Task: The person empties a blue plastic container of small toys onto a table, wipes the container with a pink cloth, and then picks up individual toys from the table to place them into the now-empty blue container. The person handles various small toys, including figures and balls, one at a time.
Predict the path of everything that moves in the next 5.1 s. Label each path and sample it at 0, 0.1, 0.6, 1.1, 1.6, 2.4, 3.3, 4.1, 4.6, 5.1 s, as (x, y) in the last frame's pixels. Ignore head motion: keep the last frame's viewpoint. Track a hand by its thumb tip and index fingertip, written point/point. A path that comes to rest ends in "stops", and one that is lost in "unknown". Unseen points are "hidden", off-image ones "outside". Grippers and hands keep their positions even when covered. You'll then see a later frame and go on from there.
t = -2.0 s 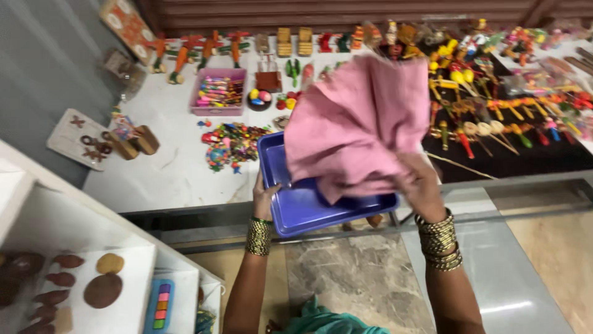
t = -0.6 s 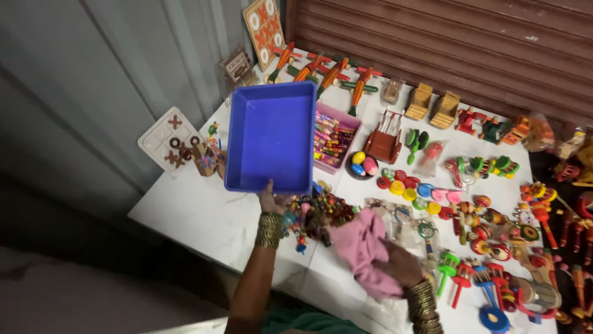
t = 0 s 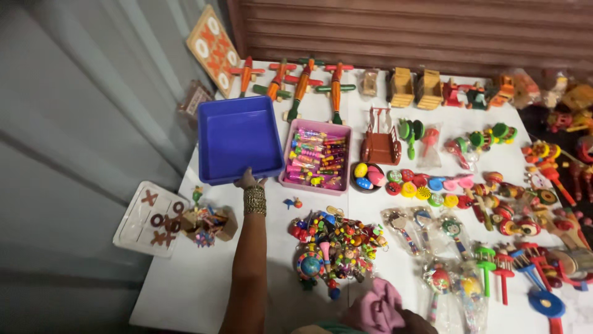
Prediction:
blue plastic tray: (239, 139) (244, 140) (247, 133) (186, 117) (177, 120) (281, 148) (319, 166) (317, 175) stops
pink cloth: (378, 306) (376, 302) (360, 251) (360, 251) (360, 251) (360, 251) (360, 251) (360, 251) (429, 322) (486, 305)
pink tray of colorful stick toys: (317, 156) (317, 156) (317, 156) (307, 156) (268, 162) (248, 159) stops
left hand: (249, 161)/(229, 173) (253, 166)/(232, 173) (240, 180)/(232, 176) (192, 176)/(188, 173) (184, 182)/(178, 179) (272, 183)/(254, 179) (320, 184)/(290, 187) (351, 214)/(347, 209) (363, 227)/(371, 226) (402, 240)/(411, 239)
right hand: (391, 316)/(395, 298) (397, 317)/(402, 302) (351, 201)/(357, 200) (325, 181)/(325, 188) (292, 183)/(297, 186) (303, 191)/(302, 184) (397, 261)/(394, 258) (388, 227)/(374, 219) (389, 302)/(393, 289) (405, 258)/(407, 243)

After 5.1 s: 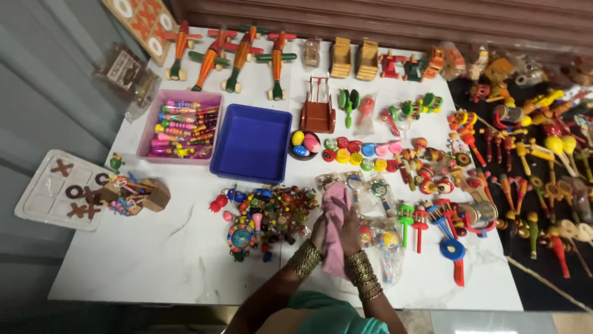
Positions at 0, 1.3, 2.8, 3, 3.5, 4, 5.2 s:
pink cloth: (335, 227) (294, 201) (265, 171) (232, 218) (241, 240) (302, 194) (302, 220)
round blue painted turtle toy: (242, 238) (242, 238) (243, 234) (238, 242) (238, 233) (239, 224) (281, 219)
left hand: (330, 201)/(339, 200) (252, 208)/(254, 203) (250, 243)/(222, 223) (251, 242)/(223, 225) (237, 229)/(236, 230) (229, 219)/(232, 223) (285, 212)/(287, 198)
right hand: (332, 218)/(334, 204) (306, 199)/(304, 187) (268, 222)/(261, 218) (262, 222)/(245, 205) (257, 243)/(256, 233) (324, 205)/(332, 181) (299, 217)/(307, 203)

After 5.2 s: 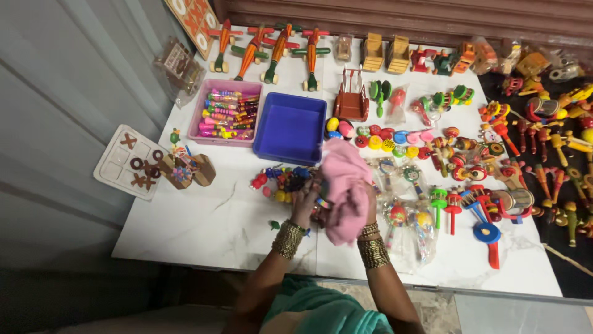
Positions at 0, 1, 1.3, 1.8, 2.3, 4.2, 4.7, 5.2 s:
pink cloth: (345, 189) (383, 228) (354, 221) (348, 236) (355, 226) hidden (345, 205) (345, 213)
round blue painted turtle toy: (320, 195) (317, 191) (319, 180) (347, 194) (446, 193) (464, 119) stops
left hand: (324, 187)/(326, 176) (307, 184)/(307, 184) (305, 177)/(312, 181) (336, 196)/(336, 194) (345, 227)/(345, 212) (335, 187)/(334, 181) (329, 200)/(331, 189) (305, 208)/(303, 204)
right hand: (338, 192)/(345, 179) (388, 210)/(386, 200) (354, 203)/(350, 195) (364, 194)/(364, 196) (460, 203)/(452, 203) (487, 121)/(481, 126) (335, 228)/(335, 214) (344, 225)/(351, 214)

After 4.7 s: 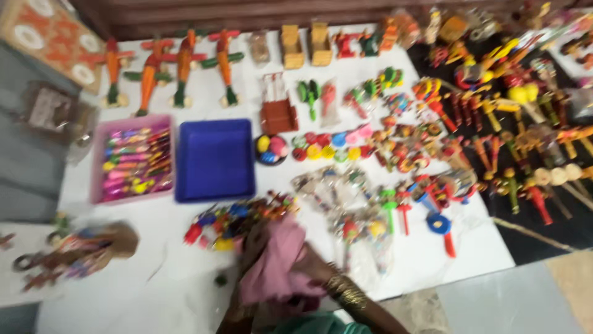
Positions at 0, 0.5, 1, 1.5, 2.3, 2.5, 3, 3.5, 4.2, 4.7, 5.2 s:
pink cloth: (280, 262) (291, 264) (319, 264) (314, 284) (316, 263) (320, 276) (306, 260) stops
dark red wooden stick toy: hidden hidden hidden hidden hidden hidden (270, 195) (270, 195) (267, 185) (195, 154) (157, 160)
small yellow, purple and black figurine: hidden hidden hidden hidden hidden hidden hidden (288, 206) (307, 206) (303, 205) (294, 186)
left hand: (272, 237)/(273, 222) (251, 248)/(249, 241) (256, 241)/(264, 247) (233, 234)/(232, 227) (223, 177)/(216, 166) (221, 172)/(217, 158) (232, 184)/(223, 165) (252, 185)/(247, 167) (289, 195)/(288, 192) (200, 150)/(208, 145) (173, 166)/(172, 163)
right hand: (286, 265)/(285, 246) (294, 259)/(301, 243) (324, 246)/(342, 232) (292, 205)/(297, 202) (333, 227)/(334, 220) (322, 251)/(327, 254) (289, 210)/(300, 207) (283, 206)/(294, 202) (303, 203)/(303, 204) (303, 205)/(303, 196) (294, 189)/(291, 183)

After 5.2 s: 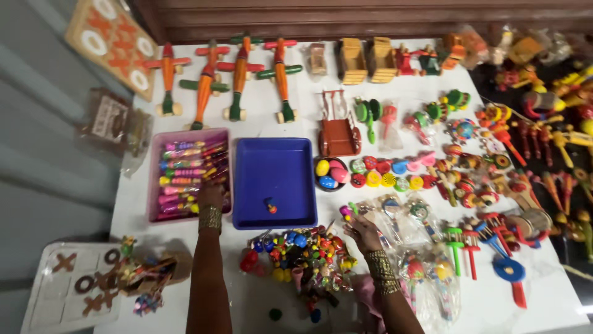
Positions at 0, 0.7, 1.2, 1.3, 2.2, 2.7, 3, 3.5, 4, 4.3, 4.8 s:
small yellow, purple and black figurine: (349, 212) (328, 207) (303, 206) (299, 202) (340, 214) (348, 218) (345, 216) (316, 194) (301, 204) (301, 199) (292, 149)
small yellow figurine: (194, 207) (194, 207) (194, 207) (194, 207) (194, 207) (194, 193) (185, 182) (278, 194) (286, 207) (287, 202) (276, 152)
left hand: (226, 182)/(224, 179) (321, 219)/(320, 190) (314, 208)/(308, 194) (306, 202)/(301, 192) (240, 182)/(231, 180) (201, 186)/(193, 178) (191, 180)/(189, 175) (287, 188)/(285, 181) (294, 205)/(292, 196) (290, 199)/(290, 192) (281, 149)/(280, 139)
right hand: (350, 216)/(345, 209) (329, 215)/(337, 202) (316, 211)/(306, 200) (319, 210)/(311, 194) (341, 211)/(337, 217) (347, 216)/(342, 217) (344, 215)/(339, 215) (312, 198)/(313, 187) (299, 206)/(301, 195) (298, 201)/(299, 191) (287, 150)/(293, 139)

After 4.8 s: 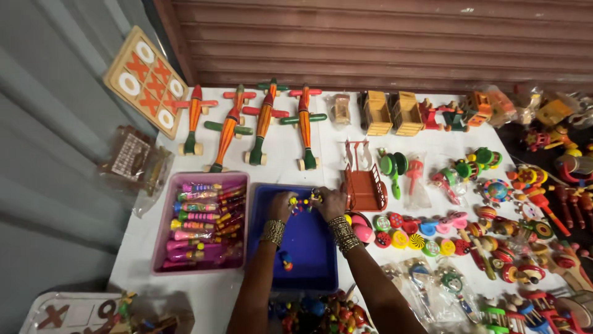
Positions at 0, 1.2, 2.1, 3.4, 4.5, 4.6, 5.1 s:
small yellow and green figurine: hidden hidden outside (284, 211) (282, 200) stops
left hand: (300, 199)/(301, 189) (292, 205)/(282, 190) outside/(312, 313) (291, 211)/(286, 195) (292, 258)/(282, 259) (296, 295)/(288, 289) (305, 326)/(294, 307)
right hand: (307, 200)/(314, 189) (336, 209)/(342, 199) outside/(374, 321) (333, 245)/(338, 227) (345, 320)/(347, 294) outside/(352, 305) (368, 322)/(368, 323)

